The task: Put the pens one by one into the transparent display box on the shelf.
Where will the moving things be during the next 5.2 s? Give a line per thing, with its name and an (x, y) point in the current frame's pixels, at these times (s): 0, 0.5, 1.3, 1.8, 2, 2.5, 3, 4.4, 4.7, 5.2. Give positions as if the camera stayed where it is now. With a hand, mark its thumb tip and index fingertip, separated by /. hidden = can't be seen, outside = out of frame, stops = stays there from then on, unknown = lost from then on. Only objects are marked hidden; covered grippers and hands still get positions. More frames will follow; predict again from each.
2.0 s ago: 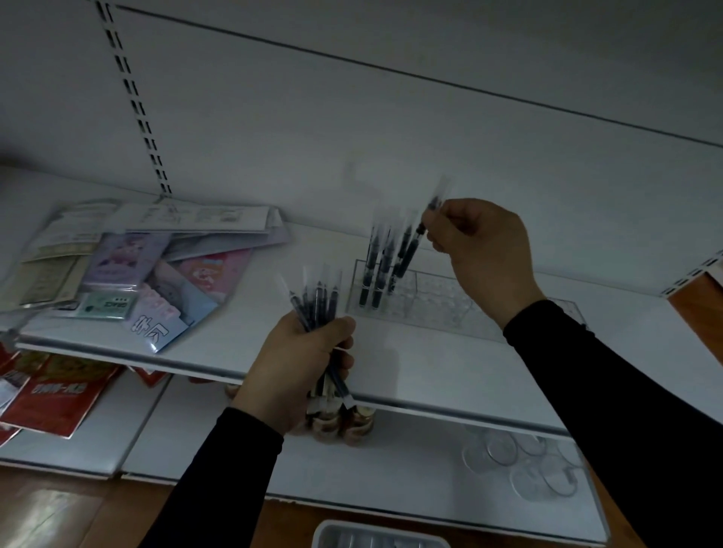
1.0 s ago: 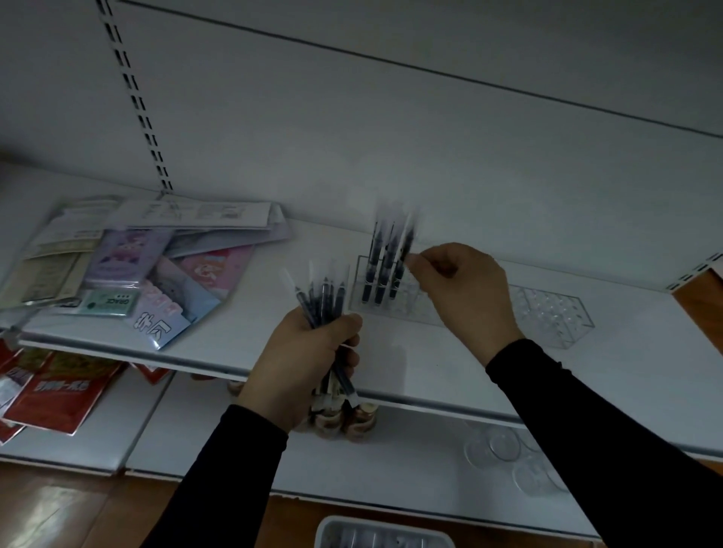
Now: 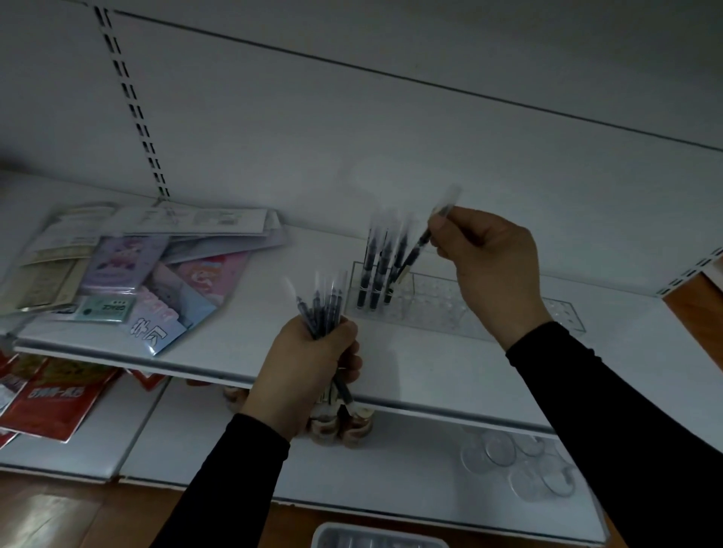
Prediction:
bunch of black pens: (323, 322) (321, 320) (326, 320) (347, 324) (351, 323) (349, 324) (307, 318) (317, 313) (322, 311) (362, 319)
black pen with clear cap: (421, 242) (416, 243) (398, 263) hidden hidden hidden hidden hidden hidden hidden
black pen with clear cap: hidden hidden hidden (365, 310) (367, 309) (384, 302) (435, 256) (416, 249) (414, 253) (414, 257)
left hand: (350, 322)/(354, 332) (348, 321)/(351, 332) (351, 321)/(355, 332) (375, 331)/(394, 334) (379, 329)/(400, 329) (379, 328)/(393, 328) (334, 311)/(339, 323) (334, 308)/(337, 311) (340, 307)/(342, 310) (380, 320)/(385, 320)
right hand: (437, 217)/(436, 209) (431, 216)/(423, 216) (406, 259)/(405, 268) (366, 313)/(353, 327) (372, 316)/(363, 316) (384, 303)/(378, 305) (450, 240)/(452, 233) (425, 234)/(424, 230) (422, 238)/(421, 233) (415, 266)/(414, 278)

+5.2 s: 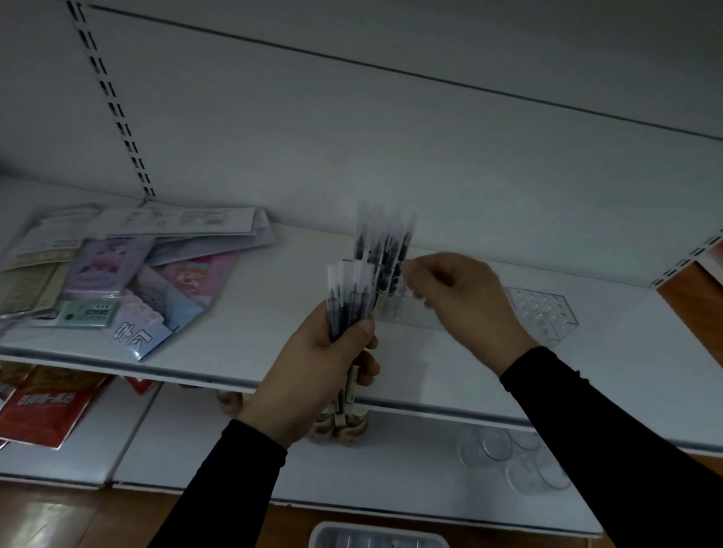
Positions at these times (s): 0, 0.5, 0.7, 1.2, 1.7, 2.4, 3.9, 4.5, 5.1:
bunch of black pens: (350, 318) (372, 326) (346, 324) (325, 318) (322, 317) (357, 334) (330, 322) (328, 320) (349, 326)
black pen with clear cap: hidden (394, 326) (441, 265) (424, 236) (402, 257) hidden hidden hidden hidden
black pen with clear cap: hidden hidden hidden hidden hidden (374, 327) (429, 235) (405, 265) (400, 274)
left hand: (368, 318)/(374, 318) (393, 332)/(400, 332) (367, 323)/(372, 329) (348, 315)/(352, 319) (344, 314)/(350, 320) (386, 340)/(386, 348) (353, 317)/(368, 325) (351, 316)/(365, 324) (373, 324)/(386, 337)
right hand: (404, 262)/(403, 275) (398, 301)/(394, 309) (460, 239)/(451, 246) (442, 209)/(442, 204) (416, 241)/(410, 238) (377, 307)/(375, 314) (448, 211)/(446, 201) (418, 242)/(415, 242) (405, 274)/(408, 292)

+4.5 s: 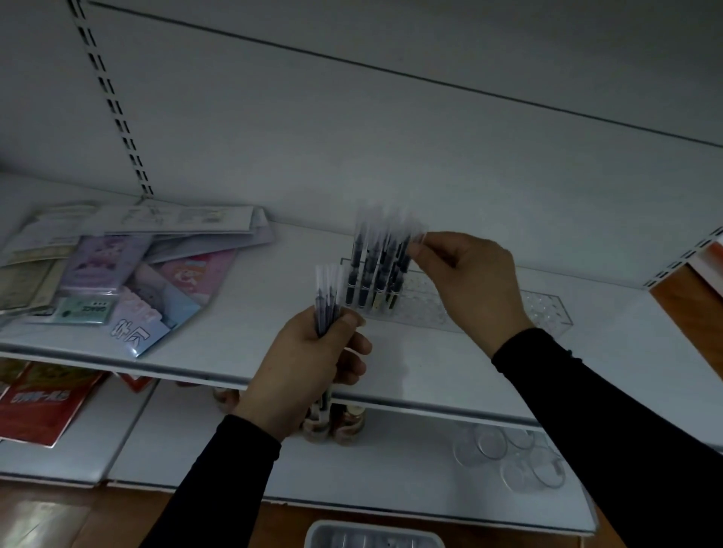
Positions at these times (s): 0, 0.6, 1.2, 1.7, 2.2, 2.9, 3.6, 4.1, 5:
bunch of black pens: (327, 319) (348, 325) (353, 329) (326, 333) (328, 316) (335, 315) (376, 331) hidden hidden
black pen with clear cap: hidden hidden (438, 260) (445, 229) (426, 243) (416, 252) (417, 253) (417, 253) hidden
black pen with clear cap: hidden hidden hidden hidden hidden hidden (403, 319) (451, 235) (416, 263)
left hand: (350, 314)/(363, 323) (372, 322)/(384, 335) (378, 327)/(389, 339) (352, 315)/(340, 330) (335, 316)/(352, 304) (346, 311)/(362, 302) (387, 334)/(404, 326) (346, 313)/(358, 308) (357, 324)/(371, 314)
right hand: (416, 242)/(413, 242) (404, 273)/(406, 291) (465, 229)/(453, 238) (466, 201)/(458, 204) (442, 219)/(436, 223) (429, 232)/(426, 249) (412, 291)/(411, 299) (466, 215)/(465, 214) (427, 253)/(430, 264)

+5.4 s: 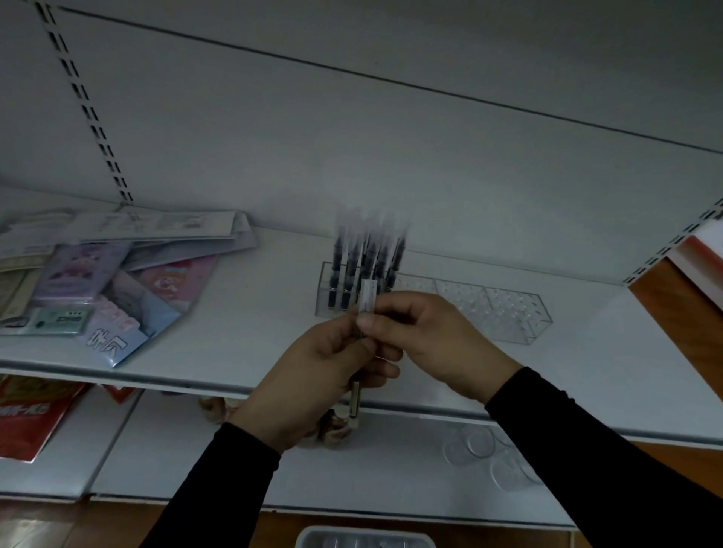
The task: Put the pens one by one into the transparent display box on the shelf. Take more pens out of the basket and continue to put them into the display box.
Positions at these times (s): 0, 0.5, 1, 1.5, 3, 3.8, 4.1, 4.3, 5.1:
black pen with clear cap: (361, 345) (436, 238) (410, 254) (398, 264) hidden hidden hidden hidden hidden
bunch of black pens: hidden hidden hidden hidden outside outside outside outside (384, 537)
left hand: (372, 338)/(394, 334) (318, 338)/(281, 327) (319, 350)/(281, 330) (317, 350)/(280, 329) outside outside outside outside outside
right hand: (358, 316)/(363, 335) (445, 213)/(447, 214) (415, 236)/(416, 232) (403, 249)/(415, 248) outside outside outside outside (418, 510)/(398, 541)

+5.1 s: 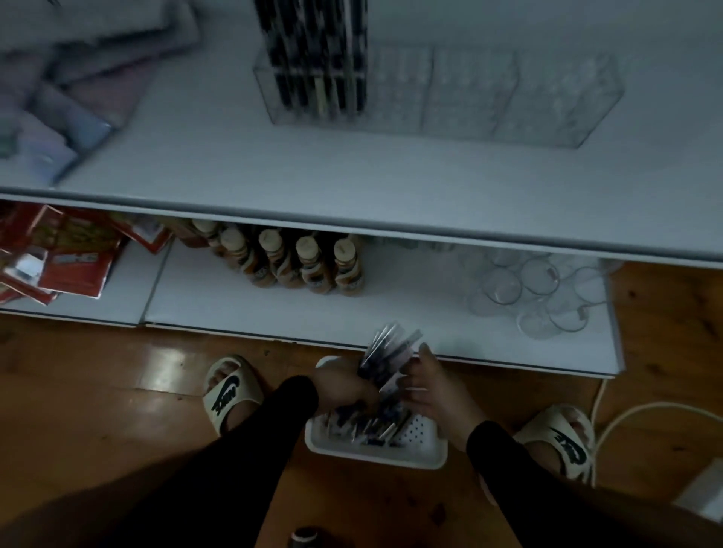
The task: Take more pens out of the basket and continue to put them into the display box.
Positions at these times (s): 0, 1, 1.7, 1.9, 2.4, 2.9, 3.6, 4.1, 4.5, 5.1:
bunch of black pens: (381, 364) (288, 162) (251, 114) (246, 112) (249, 108) (253, 110) (267, 114) (299, 129) (260, 111) (255, 110)
black pen with clear cap: hidden (428, 57) outside outside outside outside outside outside outside hidden
black pen with clear cap: hidden hidden hidden hidden hidden hidden hidden (320, 130) outside outside
left hand: (377, 407)/(380, 398) (327, 191)/(325, 178) (293, 141)/(287, 137) (287, 138)/(285, 130) (290, 135)/(286, 125) (296, 139)/(293, 128) (309, 141)/(305, 130) (346, 169)/(351, 154) (305, 143)/(302, 133) (301, 141)/(297, 131)
right hand: (417, 344)/(399, 369) (444, 41)/(435, 47) outside outside outside outside outside/(391, 17) (334, 124)/(330, 121) outside outside

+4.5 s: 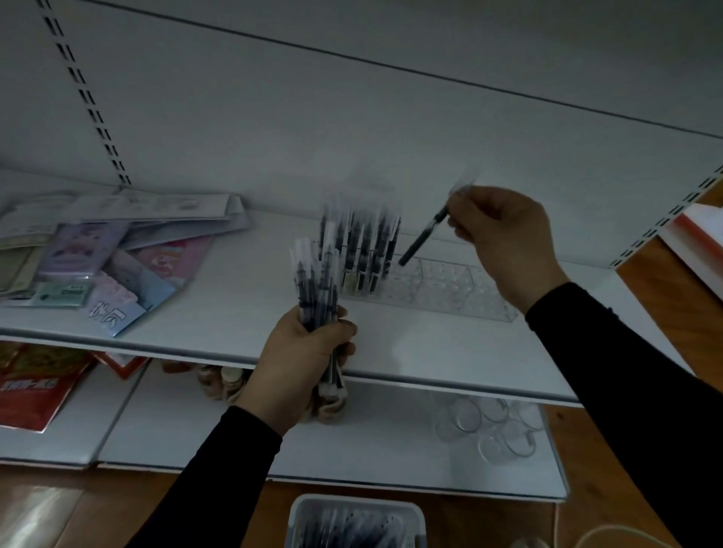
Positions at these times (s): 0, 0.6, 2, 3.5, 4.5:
bunch of black pens: (319, 298) (315, 298) (339, 320) (311, 302) (338, 314)
black pen with clear cap: (436, 220) (401, 233) (390, 251) hidden hidden
black pen with clear cap: hidden hidden (360, 298) (397, 246) (392, 254)
left hand: (349, 322)/(347, 315) (347, 320)/(343, 313) (369, 344)/(372, 337) (343, 321)/(342, 315) (367, 343)/(378, 338)
right hand: (453, 198)/(449, 200) (413, 216)/(407, 214) (358, 311)/(352, 318) (409, 231)/(409, 244) (360, 312)/(367, 338)

